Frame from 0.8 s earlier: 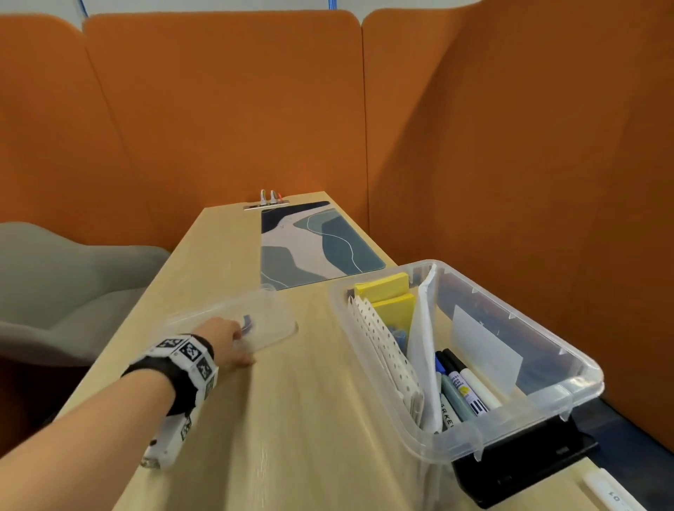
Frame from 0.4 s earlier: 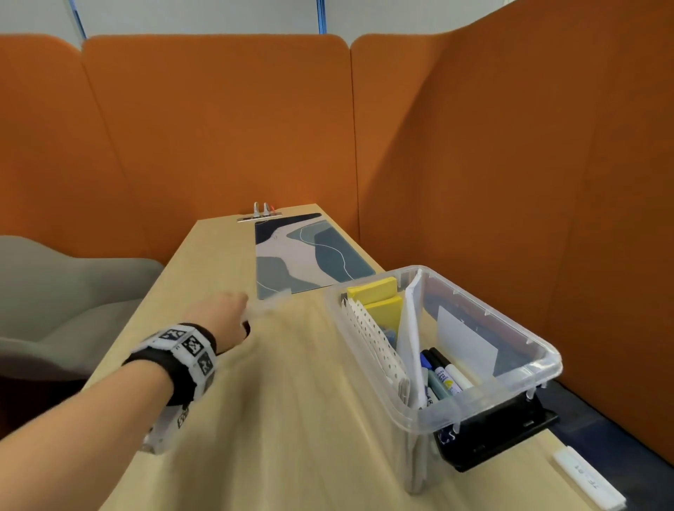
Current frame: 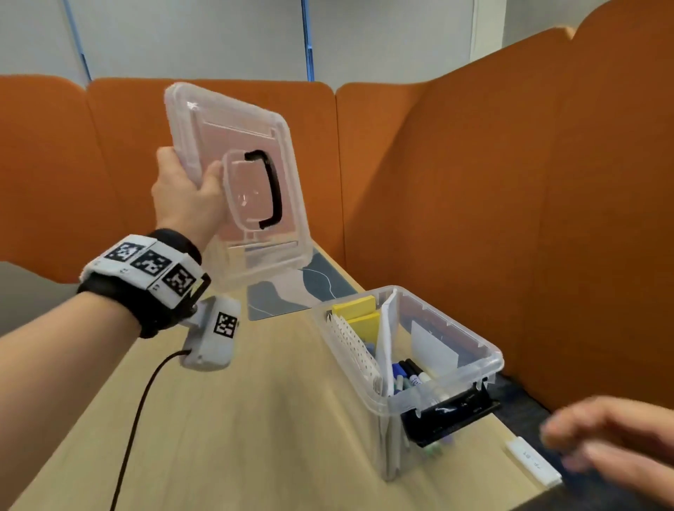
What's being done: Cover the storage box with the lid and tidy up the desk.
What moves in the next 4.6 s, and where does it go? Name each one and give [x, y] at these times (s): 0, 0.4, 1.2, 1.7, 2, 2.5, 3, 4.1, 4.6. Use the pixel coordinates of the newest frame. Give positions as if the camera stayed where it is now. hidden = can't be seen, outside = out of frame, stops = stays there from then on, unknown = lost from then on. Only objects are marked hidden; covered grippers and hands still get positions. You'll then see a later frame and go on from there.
clear plastic lid with black handle: hidden [382, 317] [377, 336] [287, 327] [275, 329] [272, 332] [271, 329] stops
clear plastic storage box with stationery: [403, 374] [403, 374] [377, 389] [292, 379] [281, 379] [278, 383] [277, 383] [279, 379] [281, 376]

